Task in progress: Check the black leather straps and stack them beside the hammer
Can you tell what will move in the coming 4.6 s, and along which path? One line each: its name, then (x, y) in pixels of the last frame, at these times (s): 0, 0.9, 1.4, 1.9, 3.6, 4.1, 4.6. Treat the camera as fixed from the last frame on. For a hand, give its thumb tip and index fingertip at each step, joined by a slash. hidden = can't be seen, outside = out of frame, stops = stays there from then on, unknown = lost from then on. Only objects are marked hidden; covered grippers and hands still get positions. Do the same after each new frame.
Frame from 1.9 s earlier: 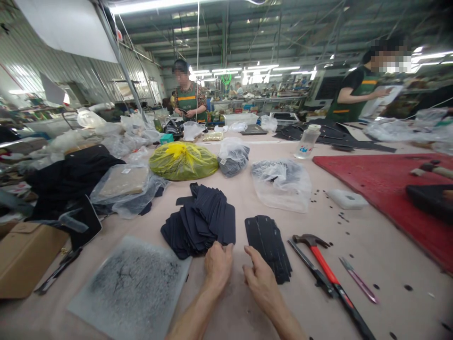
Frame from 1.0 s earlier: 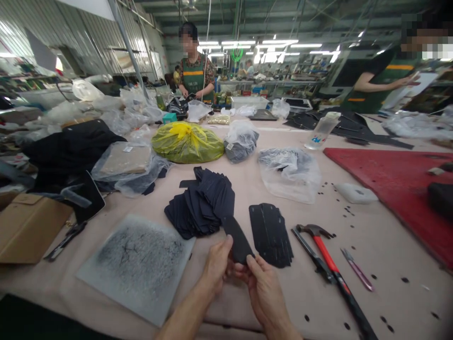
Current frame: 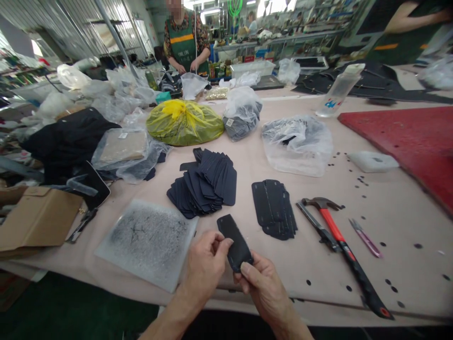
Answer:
black leather strap: (235, 244) (240, 249) (226, 252) (235, 241) (224, 208) (219, 231) (227, 266)
left hand: (230, 240)/(227, 248) (228, 269)/(235, 276) (185, 253)/(185, 250) (202, 234)/(202, 247) (96, 327)/(98, 307) (192, 249)/(192, 243) (209, 233)/(214, 242)
right hand: (243, 262)/(236, 265) (240, 273)/(241, 284) (247, 287)/(239, 291) (250, 272)/(246, 279) (235, 223)/(236, 225) (234, 255)/(232, 261) unknown

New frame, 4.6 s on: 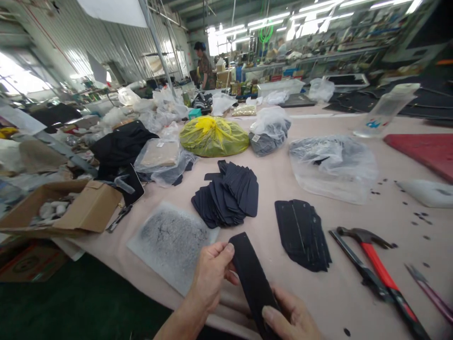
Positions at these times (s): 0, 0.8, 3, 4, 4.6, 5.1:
black leather strap: (254, 282) (264, 323) (269, 223) (286, 235) stops
black leather strap: hidden hidden hidden (259, 253) (250, 255) (233, 270)
left hand: (236, 244)/(239, 256) (244, 285)/(258, 285) (179, 261)/(180, 259) (252, 279)/(260, 284) (205, 242)/(208, 246) (145, 270)/(150, 274)

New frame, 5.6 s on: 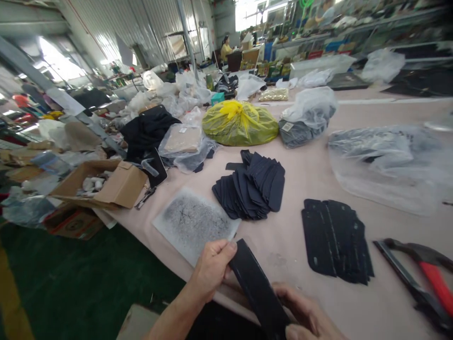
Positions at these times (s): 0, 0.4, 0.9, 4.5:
black leather strap: (260, 291) (275, 317) (278, 318) (316, 245)
left hand: (237, 243)/(235, 263) (253, 267)/(254, 270) (256, 279)/(264, 284) (219, 250)/(224, 244)

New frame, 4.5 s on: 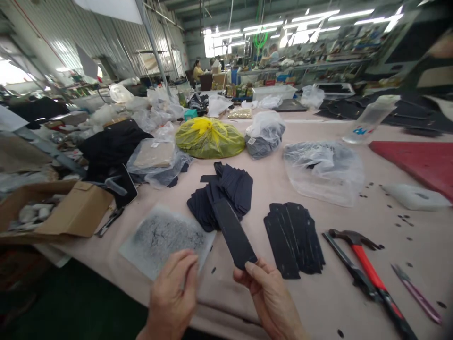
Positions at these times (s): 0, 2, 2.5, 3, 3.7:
black leather strap: (234, 234) hidden hidden (226, 301) (243, 329)

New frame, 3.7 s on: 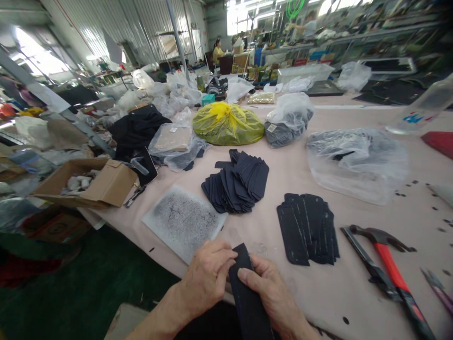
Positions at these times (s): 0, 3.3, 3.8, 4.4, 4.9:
black leather strap: (248, 295) (290, 233) stops
black leather strap: hidden (254, 176) (254, 176) (263, 219) (263, 235)
right hand: (239, 271)/(236, 273) (263, 197)/(257, 184) (259, 201)/(255, 198) (273, 239)/(267, 241) (267, 253)/(259, 258)

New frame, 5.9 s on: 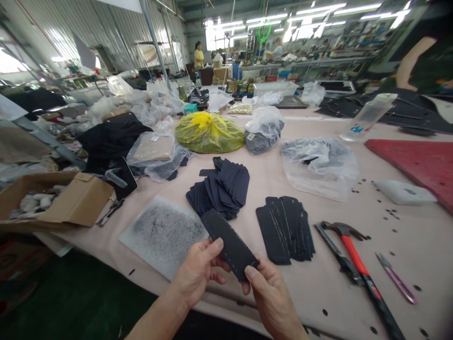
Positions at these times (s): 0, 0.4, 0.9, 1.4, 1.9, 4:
black leather strap: (229, 244) (233, 264) (233, 267) (234, 260) (221, 248) (261, 285)
left hand: (224, 242)/(229, 248) (234, 258)/(232, 275) (240, 276)/(235, 292) (245, 270)/(244, 285) (240, 264)/(236, 281) (262, 324)/(271, 327)
right hand: (246, 267)/(240, 270) (245, 295)/(236, 283) (249, 293)/(242, 286) unknown

